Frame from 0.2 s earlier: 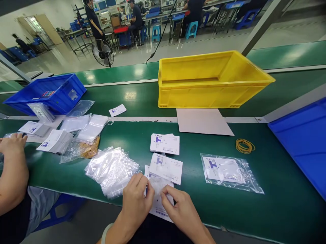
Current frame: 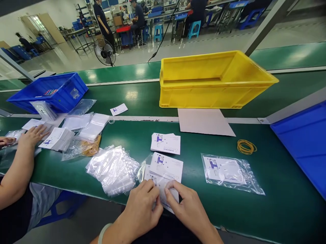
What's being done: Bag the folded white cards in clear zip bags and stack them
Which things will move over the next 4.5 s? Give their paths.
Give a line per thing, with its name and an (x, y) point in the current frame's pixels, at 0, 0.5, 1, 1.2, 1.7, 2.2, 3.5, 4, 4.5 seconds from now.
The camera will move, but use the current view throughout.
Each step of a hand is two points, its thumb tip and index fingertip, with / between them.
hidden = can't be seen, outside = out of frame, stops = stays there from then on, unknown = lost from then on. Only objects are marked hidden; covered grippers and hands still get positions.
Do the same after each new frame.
folded white card: (164, 192) (181, 191) (168, 204) (153, 194) (164, 200) (163, 210) (238, 174) stops
clear zip bag: (153, 180) (147, 183) (155, 187) (153, 196) (163, 202) (162, 212) (243, 177) stops
folded white card: (167, 167) (167, 167) (167, 167) (167, 167) (167, 167) (167, 167) (181, 183) hidden hidden
clear zip bag: hidden hidden hidden hidden hidden hidden hidden (115, 170) (119, 165)
left hand: (154, 195)/(156, 202) (139, 182)/(141, 190) (153, 190)/(156, 200) (150, 189)/(150, 201) (155, 200)/(154, 189) (159, 209)/(160, 219) (188, 199)/(191, 167) (113, 177)/(113, 178) (121, 175)/(123, 177)
right hand: (166, 189)/(165, 197) (189, 191)/(185, 191) (176, 208)/(168, 189) (179, 218)/(178, 186) (175, 204)/(167, 206) (173, 211)/(164, 217) (189, 177)/(186, 178) unknown

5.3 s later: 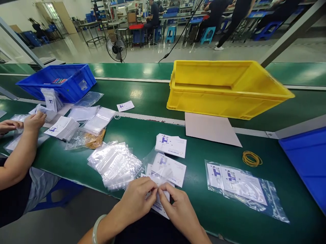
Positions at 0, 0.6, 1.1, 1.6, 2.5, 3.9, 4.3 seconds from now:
folded white card: (162, 198) (165, 194) (172, 197) (175, 216) (179, 211) (247, 184) (238, 185)
clear zip bag: (157, 169) (155, 179) (150, 191) (161, 196) (181, 213) (251, 187) (243, 187)
folded white card: (170, 169) (170, 169) (170, 169) (170, 169) (170, 169) (170, 169) (177, 181)
left hand: (154, 189)/(156, 196) (150, 195)/(152, 203) (141, 185)/(142, 195) (155, 192)/(156, 203) (165, 202)/(164, 208) (175, 188)/(188, 165) (183, 197)/(188, 172)
right hand: (159, 189)/(157, 197) (164, 190)/(163, 197) (178, 192)/(176, 198) (181, 210)/(172, 197) (184, 210)/(178, 215) (240, 192)/(236, 188) (184, 174)/(183, 174)

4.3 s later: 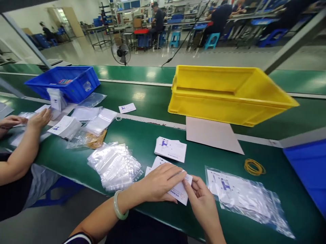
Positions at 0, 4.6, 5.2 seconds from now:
folded white card: (176, 185) (164, 175) (164, 175)

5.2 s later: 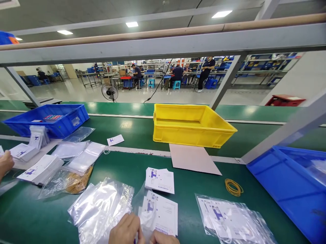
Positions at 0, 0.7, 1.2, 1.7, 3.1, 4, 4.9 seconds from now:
folded white card: (160, 217) (181, 238) outside outside (232, 230) (228, 219) (228, 219)
clear zip bag: hidden (135, 223) (147, 233) (161, 242) (238, 228) (232, 221) (232, 221)
folded white card: hidden hidden (164, 211) (164, 211) (164, 211) (167, 224) (152, 238)
clear zip bag: hidden hidden hidden hidden hidden (116, 203) (136, 204)

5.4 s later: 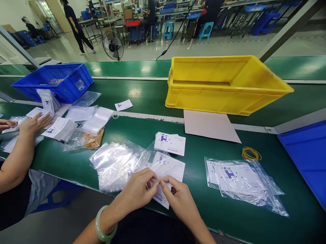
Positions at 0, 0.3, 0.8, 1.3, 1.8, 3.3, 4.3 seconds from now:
folded white card: (162, 190) (164, 191) (166, 193) (188, 190) (150, 189) (160, 204) (235, 177)
clear zip bag: (155, 166) (156, 172) (157, 184) (152, 180) (150, 189) (160, 204) (240, 180)
left hand: (155, 184)/(155, 187) (153, 180)/(152, 189) (155, 190)/(155, 198) (146, 179)/(145, 188) (148, 180)/(145, 192) (162, 204)/(163, 213) (173, 187)/(182, 163)
right hand: (161, 181)/(158, 188) (159, 182)/(157, 191) (163, 183)/(161, 192) (203, 198)/(196, 189) (185, 207)/(182, 179) (166, 205)/(161, 216) (181, 173)/(181, 174)

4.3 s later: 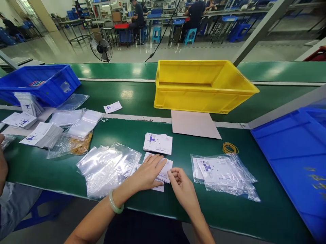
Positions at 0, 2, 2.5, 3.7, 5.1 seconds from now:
folded white card: (159, 168) (154, 182) (141, 195) (146, 197) (138, 196)
clear zip bag: hidden (146, 168) (140, 179) (141, 183) (142, 193)
right hand: (169, 172)/(169, 173) (146, 182)/(145, 187) (145, 185)/(145, 194) (158, 199)/(152, 180) (155, 195)/(149, 197)

